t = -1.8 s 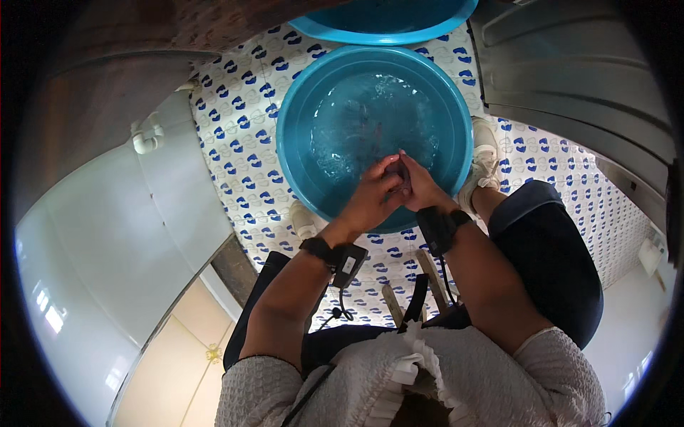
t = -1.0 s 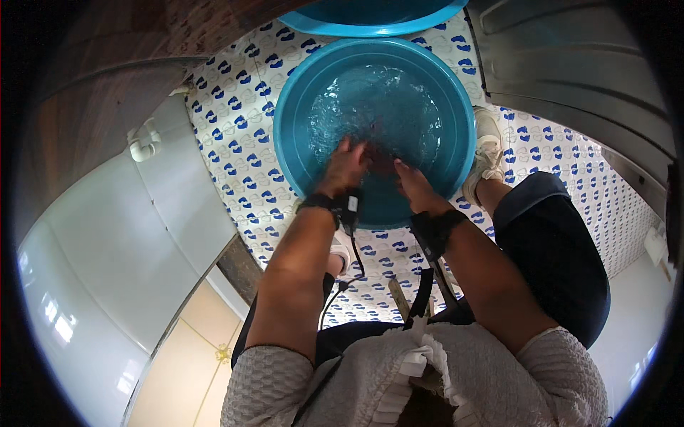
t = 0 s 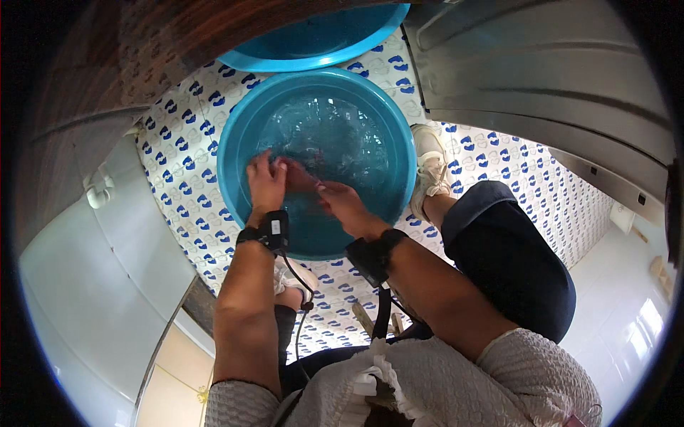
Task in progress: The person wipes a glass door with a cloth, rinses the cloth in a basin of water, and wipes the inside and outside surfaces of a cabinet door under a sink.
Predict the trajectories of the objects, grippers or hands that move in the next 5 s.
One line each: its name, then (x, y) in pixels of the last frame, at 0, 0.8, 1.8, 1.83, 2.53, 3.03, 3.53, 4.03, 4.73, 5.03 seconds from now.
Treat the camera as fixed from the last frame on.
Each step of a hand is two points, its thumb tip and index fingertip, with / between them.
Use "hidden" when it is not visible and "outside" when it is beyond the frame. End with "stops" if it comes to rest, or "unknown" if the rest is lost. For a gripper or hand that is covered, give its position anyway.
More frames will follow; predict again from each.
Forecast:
pink and purple cleaning cloth: (300, 177) (306, 182) (323, 196) (328, 197) (316, 252) (326, 278) (325, 271) (309, 296) (239, 276) (242, 274)
left hand: (286, 167)/(275, 155) (298, 174)/(301, 162) (312, 193)/(310, 182) (317, 193)/(317, 186) (318, 276)/(298, 212) (310, 289)/(304, 253) (287, 252)/(281, 233) (247, 281)/(227, 199) (172, 236)/(223, 183) (192, 219)/(229, 179)
right hand: (320, 187)/(314, 189) (314, 173)/(296, 172) (337, 171)/(326, 176) (338, 171)/(326, 176) (290, 170)/(251, 215) (305, 172)/(234, 244) (294, 184)/(232, 247) (269, 216)/(263, 277) (227, 323)/(243, 281) (235, 342)/(237, 280)

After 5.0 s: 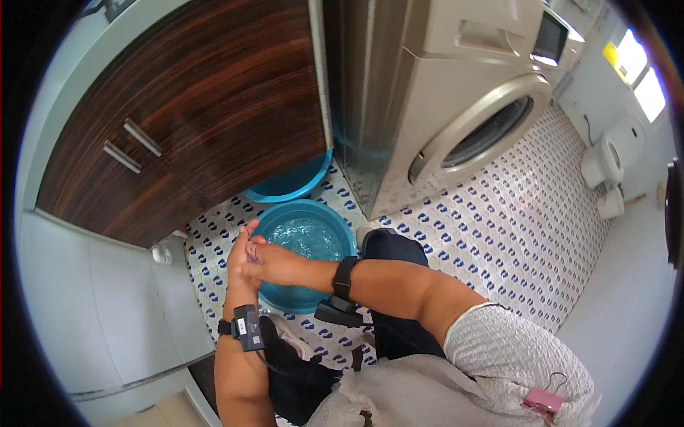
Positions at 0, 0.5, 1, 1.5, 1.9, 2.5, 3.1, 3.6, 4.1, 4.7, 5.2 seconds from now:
pink and purple cleaning cloth: (252, 254) (259, 234) (248, 249) (256, 253) (262, 241) (262, 253) (260, 246) (249, 229) (250, 244) (244, 242) (231, 256)
left hand: (240, 226)/(253, 222) (250, 235)/(255, 223) (241, 267)/(241, 238) (252, 244)/(251, 241) (258, 258)/(255, 232) (247, 234)/(253, 224) (241, 229)/(244, 224) (237, 229)/(239, 223) (238, 240)/(240, 234) (232, 239)/(232, 233) (214, 257)/(221, 251)
right hand: (241, 271)/(249, 260) (252, 262)/(261, 254) (254, 280)/(265, 280) (275, 261)/(272, 253) (268, 265)/(273, 259) (256, 283)/(271, 279) (269, 258)/(270, 254) (309, 182)/(311, 154) (467, 139)/(447, 134) (469, 123)/(456, 115) (439, 127)/(419, 126)

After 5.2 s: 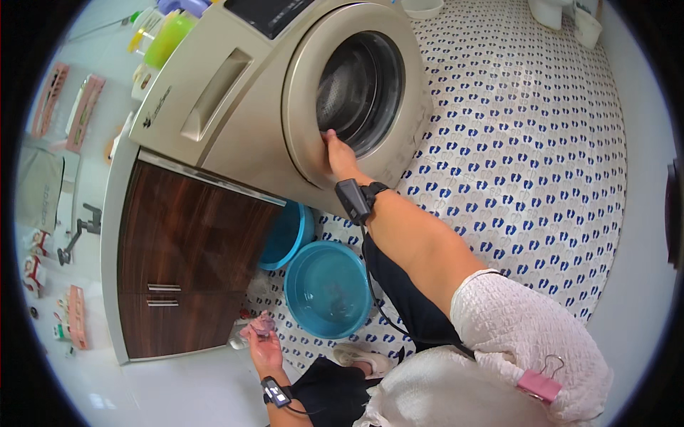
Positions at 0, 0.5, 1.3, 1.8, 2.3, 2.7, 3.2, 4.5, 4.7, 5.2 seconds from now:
pink and purple cleaning cloth: (260, 326) (253, 322) (254, 324) (272, 311) (264, 306) (275, 305) (299, 321) (291, 315) (299, 318) (300, 317)
left hand: (248, 332)/(252, 326) (242, 327)/(245, 321) (245, 326)/(248, 320) (260, 310)/(267, 311) (261, 322)/(253, 306) (278, 323)/(261, 303) (311, 325)/(299, 307) (291, 320)/(286, 317) (296, 321)/(290, 319) (301, 318)/(294, 316)
right hand: (325, 135)/(320, 143) (323, 114)/(320, 120) (238, 215)/(234, 216) (284, 319)/(268, 303) (262, 309)/(272, 312) (276, 320)/(282, 318) (310, 322)/(303, 317) (301, 334)/(300, 326) (309, 328)/(309, 325) (300, 315)/(297, 308)

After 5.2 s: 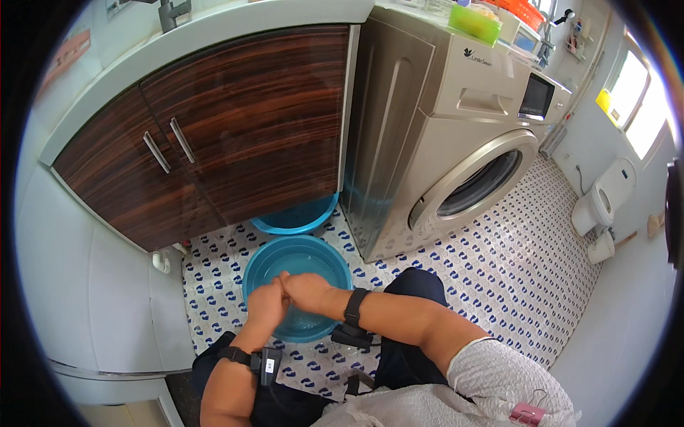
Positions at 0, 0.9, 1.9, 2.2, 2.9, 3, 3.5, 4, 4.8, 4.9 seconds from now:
pink and purple cleaning cloth: (285, 294) (282, 280) (296, 231) (295, 232) (280, 182) (245, 149) (395, 119) (350, 44) (366, 29) (386, 45)
dark wood-grain cabinet door: (256, 123) (256, 123) (256, 123) (253, 132) (267, 141) (283, 160) (358, 161) (363, 155) (397, 161) (399, 157)
left hand: (285, 295)/(279, 288) (291, 288)/(284, 265) (207, 150)/(185, 142) (203, 156)/(182, 148) (263, 247)/(225, 220) (291, 262)/(251, 233) (368, 310)/(358, 278) (341, 286)/(328, 241) (360, 307)/(357, 262) (364, 309)/(361, 264)
right hand: (291, 292)/(290, 284) (294, 284)/(281, 263) (291, 246)/(294, 225) (292, 246)/(295, 226) (277, 209)/(280, 162) (251, 180)/(246, 116) (415, 120)/(357, 80) (361, 51)/(348, 38) (378, 35)/(369, 22) (401, 54)/(387, 37)

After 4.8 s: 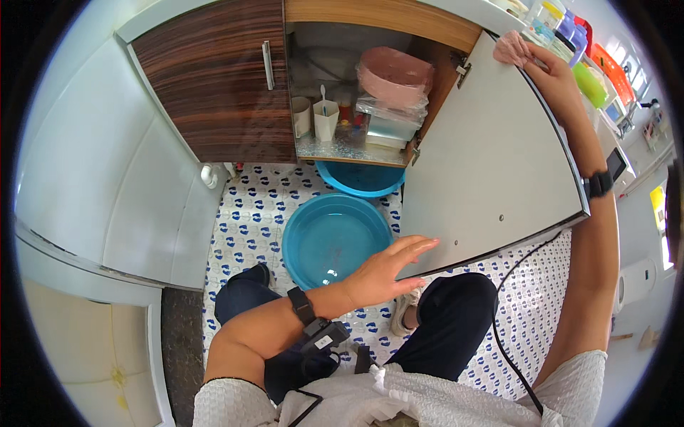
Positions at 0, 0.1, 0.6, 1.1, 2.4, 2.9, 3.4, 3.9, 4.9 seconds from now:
pink and purple cleaning cloth: (512, 49) (532, 75) (568, 188) (475, 62) (466, 109) (342, 80) (435, 122) (383, 72) (341, 191)
dark wood-grain cabinet door: (486, 168) (488, 165) (462, 159) (412, 140) (380, 113) (382, 101) (375, 109) (394, 122) (401, 107)
left hand: (421, 283)/(436, 242) (422, 286)/(437, 245) (416, 293)/(429, 251) (388, 240)/(382, 208) (336, 203)/(316, 174) (338, 201)/(315, 170) (346, 207)/(315, 169) (332, 187)/(324, 164) (301, 177)/(344, 172)
right hand: (521, 60)/(515, 44) (542, 88)/(533, 68) (584, 189)/(576, 157) (493, 71)/(481, 53) (457, 99)/(460, 99) (376, 99)/(383, 68) (433, 117)/(437, 117) (395, 89)/(399, 66) (337, 201)/(351, 186)

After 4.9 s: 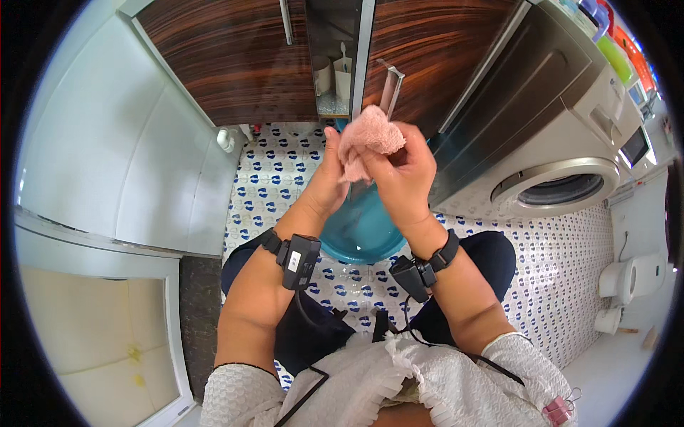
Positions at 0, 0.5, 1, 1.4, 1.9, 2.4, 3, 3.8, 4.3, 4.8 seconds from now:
pink and purple cleaning cloth: (369, 141) (382, 180) (394, 135) (369, 185) (434, 133) (487, 35) (423, 153) (426, 153) (493, 48) (469, 108)
dark wood-grain cabinet door: (427, 62) (428, 81) (380, 73) (373, 71) (362, 72) (375, 61) (393, 61) (391, 56) (400, 57) (397, 57)
left hand: (326, 126)/(371, 123) (331, 126)/(377, 123) (310, 133)/(349, 130) (309, 137)/(343, 125) (327, 139)/(344, 122) (324, 131)/(345, 121) (327, 133)/(346, 121) (329, 132)/(346, 125) (330, 132)/(342, 122) (324, 132)/(336, 129)
right hand: (364, 151)/(379, 136) (380, 178)/(384, 172) (382, 149)/(404, 125) (378, 177)/(368, 176) (439, 126)/(438, 122) (472, 31)/(503, 27) (434, 132)/(431, 140) (439, 143)/(441, 139) (481, 56)/(488, 53) (460, 106)/(465, 106)

